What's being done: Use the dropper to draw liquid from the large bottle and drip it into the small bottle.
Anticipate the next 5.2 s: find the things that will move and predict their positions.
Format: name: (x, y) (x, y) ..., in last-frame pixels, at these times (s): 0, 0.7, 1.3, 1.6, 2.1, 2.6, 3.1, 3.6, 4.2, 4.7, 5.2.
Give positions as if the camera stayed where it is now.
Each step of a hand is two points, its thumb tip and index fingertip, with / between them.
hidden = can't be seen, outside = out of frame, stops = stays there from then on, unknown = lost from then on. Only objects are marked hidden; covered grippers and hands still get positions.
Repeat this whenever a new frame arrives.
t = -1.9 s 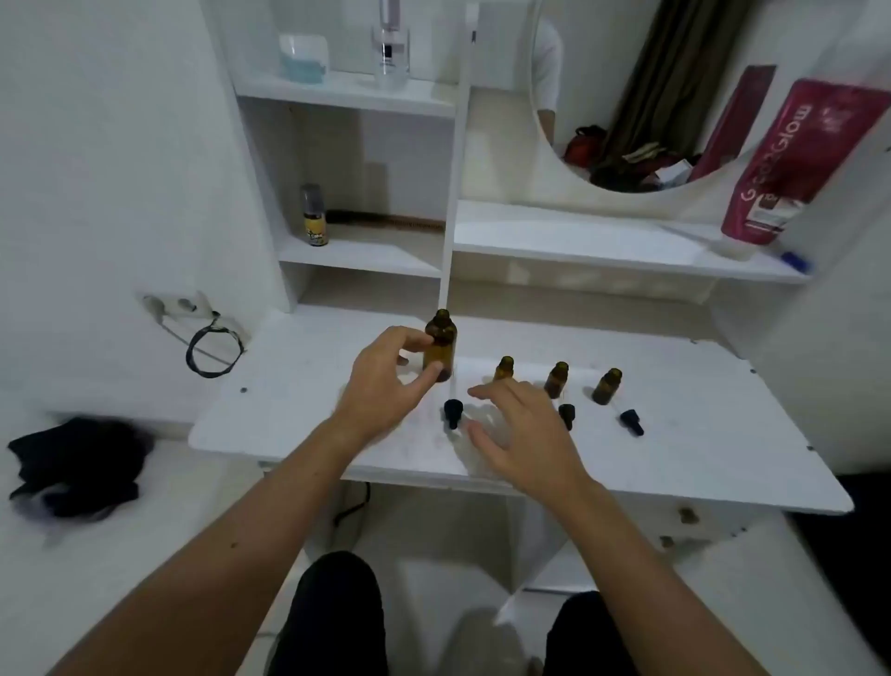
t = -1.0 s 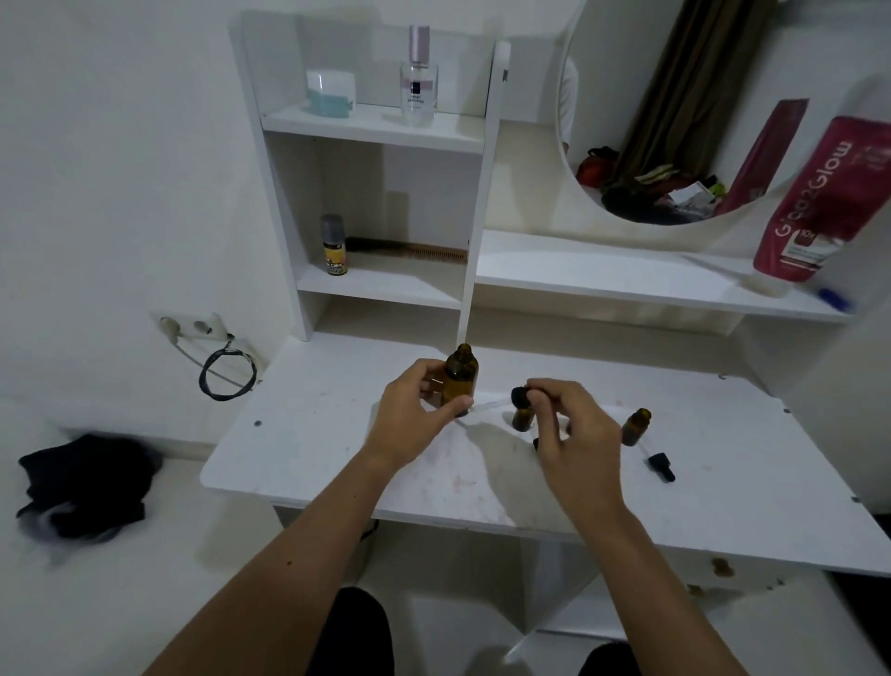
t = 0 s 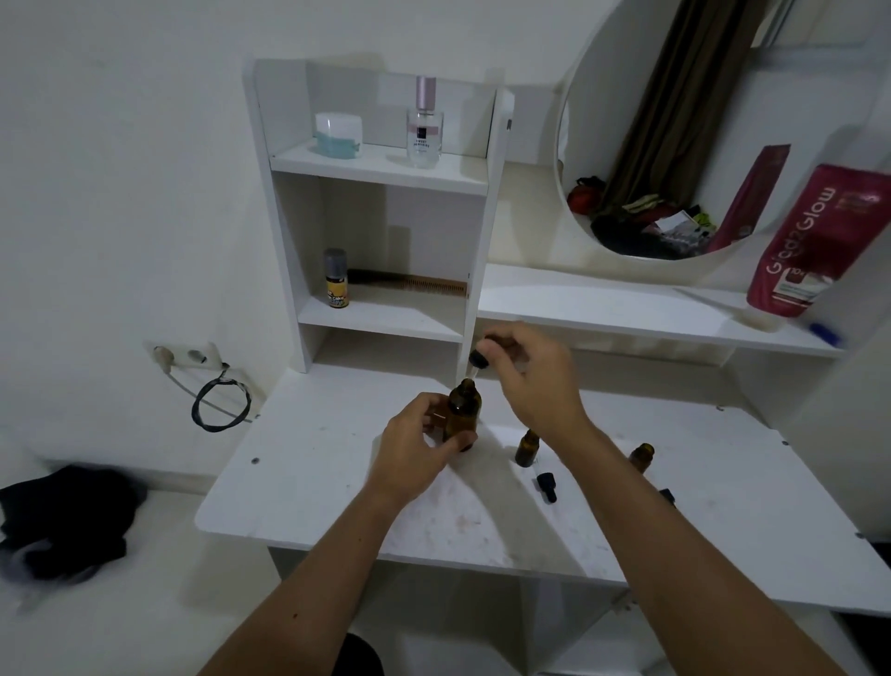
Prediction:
large glass dropper with black cap: (480, 357) (469, 376) (569, 351) (605, 383) (571, 402) (557, 409) (552, 413) (576, 362) (504, 337) (479, 356) (477, 366)
left hand: (473, 433)/(453, 406) (473, 434)/(452, 409) (485, 460)/(452, 442) (541, 468)/(518, 430) (535, 452)/(527, 435) (535, 453)/(528, 435) (534, 453)/(527, 435) (505, 454)/(490, 435) (470, 430)/(450, 403) stops
right hand: (488, 342)/(484, 334) (476, 364)/(472, 364) (583, 339)/(580, 330) (617, 372)/(615, 364) (577, 393)/(577, 387) (564, 396)/(559, 394) (559, 399)/(554, 401) (586, 353)/(586, 343) (515, 327)/(516, 317) (484, 344)/(484, 338) (483, 354)/(482, 351)

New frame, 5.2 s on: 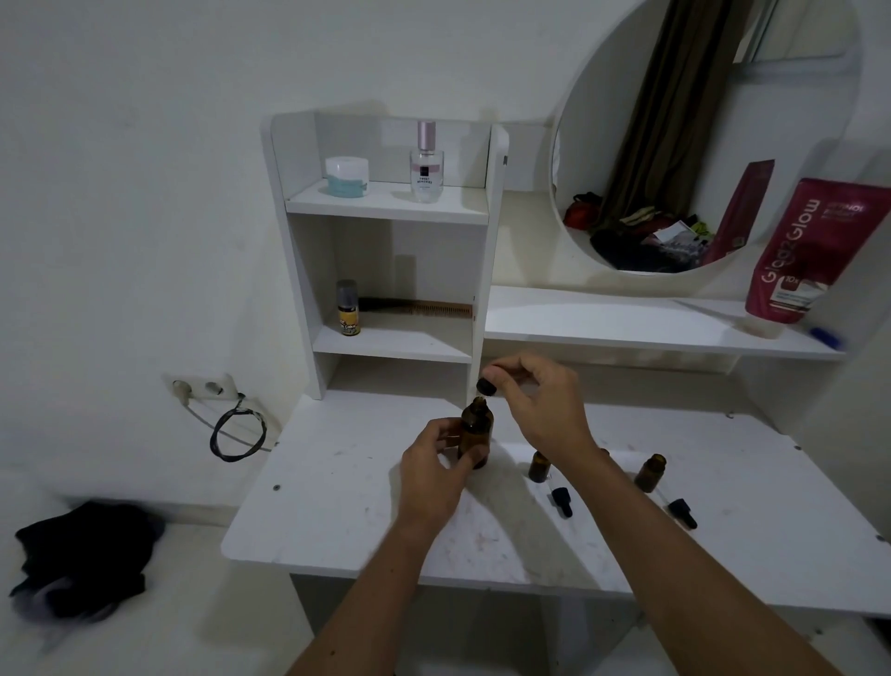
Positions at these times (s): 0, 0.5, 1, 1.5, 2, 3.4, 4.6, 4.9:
large glass dropper with black cap: (487, 385) (535, 344) (590, 401) (567, 422) (556, 430) (524, 350) (497, 370) (543, 361)
left hand: (482, 449)/(463, 424) (487, 462)/(458, 444) (553, 475)/(529, 441) (551, 469)/(542, 451) (549, 469)/(541, 450) (490, 453)/(459, 417) (489, 450)/(464, 421) (501, 468)/(473, 455)
right hand: (492, 373)/(491, 370) (545, 333)/(543, 324) (598, 388)/(596, 382) (573, 410)/(572, 406) (560, 417)/(559, 417) (535, 338)/(533, 330) (506, 358)/(503, 353) (555, 349)/(554, 341)

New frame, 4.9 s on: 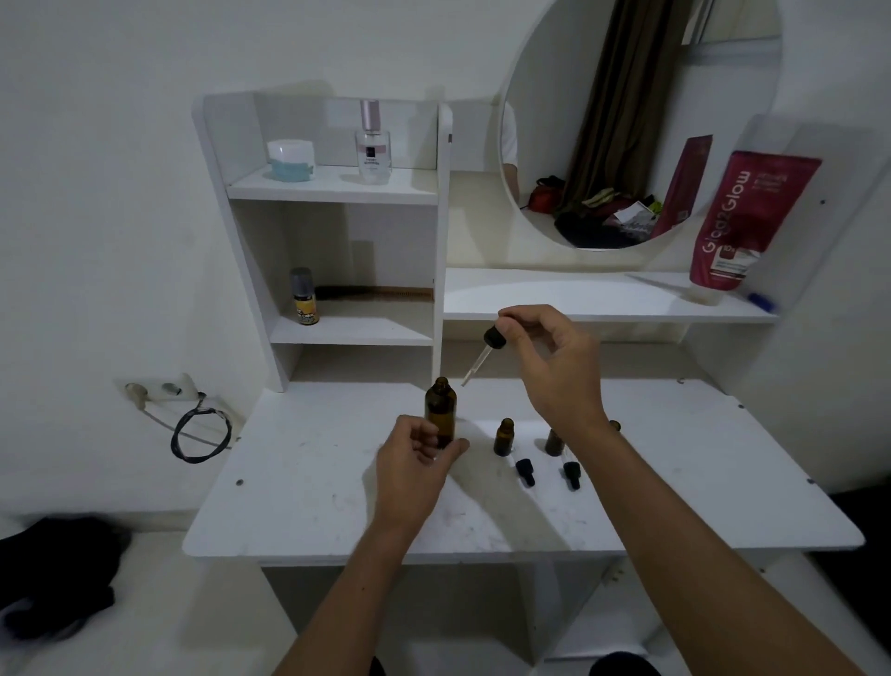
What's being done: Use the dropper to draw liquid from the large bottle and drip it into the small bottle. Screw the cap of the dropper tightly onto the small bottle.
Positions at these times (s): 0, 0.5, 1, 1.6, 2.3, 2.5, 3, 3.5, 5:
large glass dropper with black cap: (496, 336) (541, 377) (518, 403) (516, 402) (525, 371) (508, 358) (470, 331) (455, 344) (440, 377)
left hand: (464, 444)/(436, 433) (515, 446)/(488, 415) (507, 442)/(501, 424) (507, 441)/(500, 424) (476, 446)/(467, 432) (440, 438)/(426, 423) (441, 427)/(426, 402) (441, 427)/(427, 402) (501, 453)/(478, 433)
right hand: (506, 323)/(505, 316) (550, 367)/(547, 361) (526, 389)/(521, 393) (523, 387)/(518, 392) (533, 358)/(531, 348) (517, 347)/(516, 334) (479, 317)/(477, 310) (461, 331)/(459, 325) (525, 478)/(537, 474)

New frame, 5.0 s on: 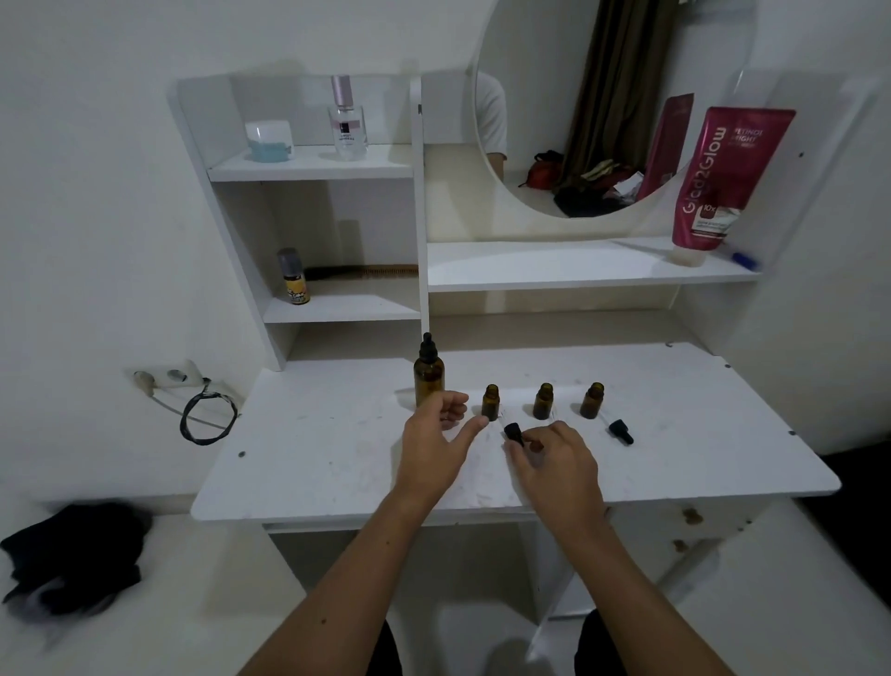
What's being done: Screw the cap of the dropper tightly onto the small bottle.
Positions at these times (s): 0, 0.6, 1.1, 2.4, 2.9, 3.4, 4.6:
small black dropper cap: (514, 433) (525, 403) (508, 377) (492, 387) stops
left hand: (487, 417)/(465, 399) (497, 403)/(487, 390) (496, 405)/(488, 391) (496, 406)/(488, 390) (495, 407)/(489, 392) (493, 407)/(488, 391) (460, 419)/(445, 406)
right hand: (512, 441)/(524, 437) (535, 412)/(537, 396) (522, 379)/(514, 362) (495, 388)/(496, 374) (498, 385)/(494, 367) (497, 390)/(492, 373) (480, 369)/(483, 346)

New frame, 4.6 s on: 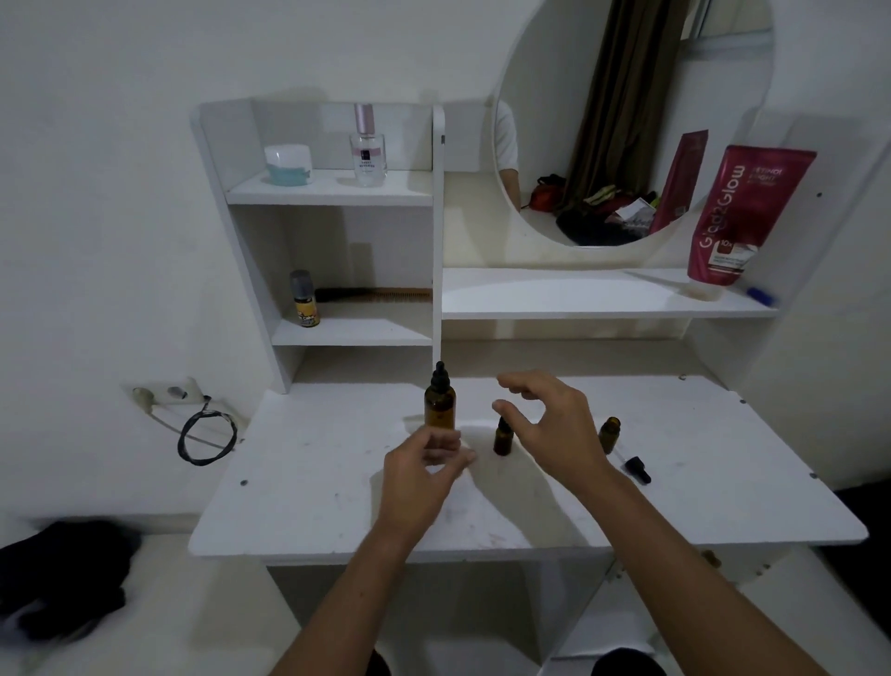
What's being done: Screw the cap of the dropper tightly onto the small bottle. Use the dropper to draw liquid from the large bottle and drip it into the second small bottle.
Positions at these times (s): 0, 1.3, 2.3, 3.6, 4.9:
large glass dropper with black cap: (440, 378) (446, 365) (604, 375) (585, 385) (466, 330)
left hand: (474, 453)/(458, 438) (453, 428)/(432, 405) (573, 455)/(544, 422) (562, 442)/(550, 420) (446, 428)/(426, 405)
right hand: (497, 402)/(500, 377) (448, 356)/(446, 348) (611, 367)/(611, 357) (593, 375)/(591, 367) (474, 324)/(472, 311)

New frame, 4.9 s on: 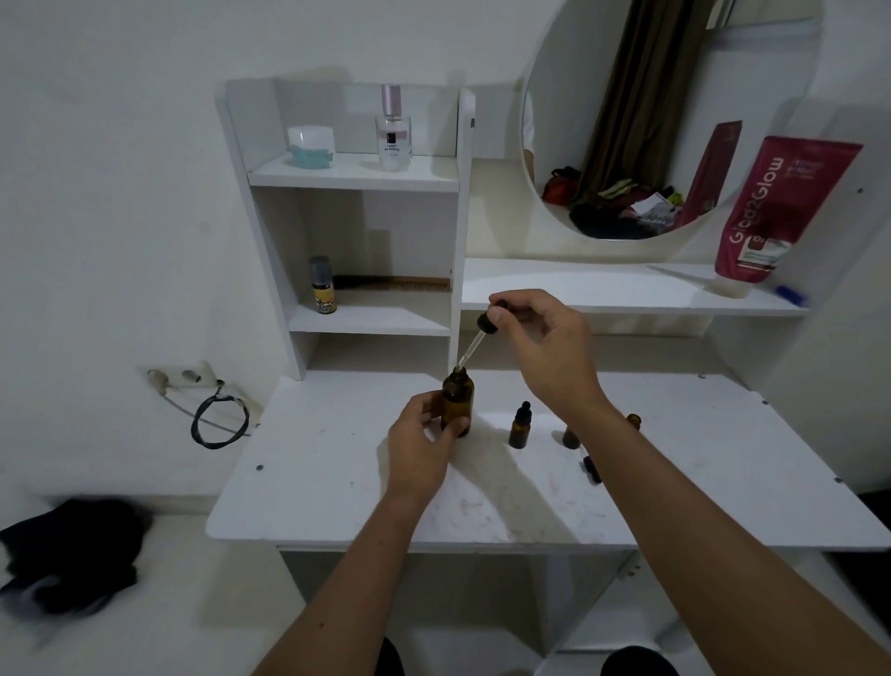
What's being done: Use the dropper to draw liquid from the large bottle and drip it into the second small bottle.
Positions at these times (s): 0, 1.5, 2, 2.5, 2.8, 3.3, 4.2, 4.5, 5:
large glass dropper with black cap: (489, 321) (504, 316) (619, 358) (635, 375) (631, 376) (610, 382) (591, 393) (597, 392) (610, 359)
left hand: (463, 419)/(443, 395) (462, 423)/(443, 398) (497, 439)/(476, 432) (591, 453)/(562, 416) (585, 438)/(566, 408) (581, 428)/(573, 407) (575, 427)/(574, 410) (578, 427)/(573, 410) (566, 460)/(547, 432)
right hand: (498, 314)/(496, 301) (514, 309)/(510, 297) (634, 351)/(632, 338) (646, 369)/(644, 356) (640, 372)/(639, 359) (618, 375)/(615, 365) (598, 385)/(592, 387) (607, 385)/(600, 377) (619, 355)/(616, 342)

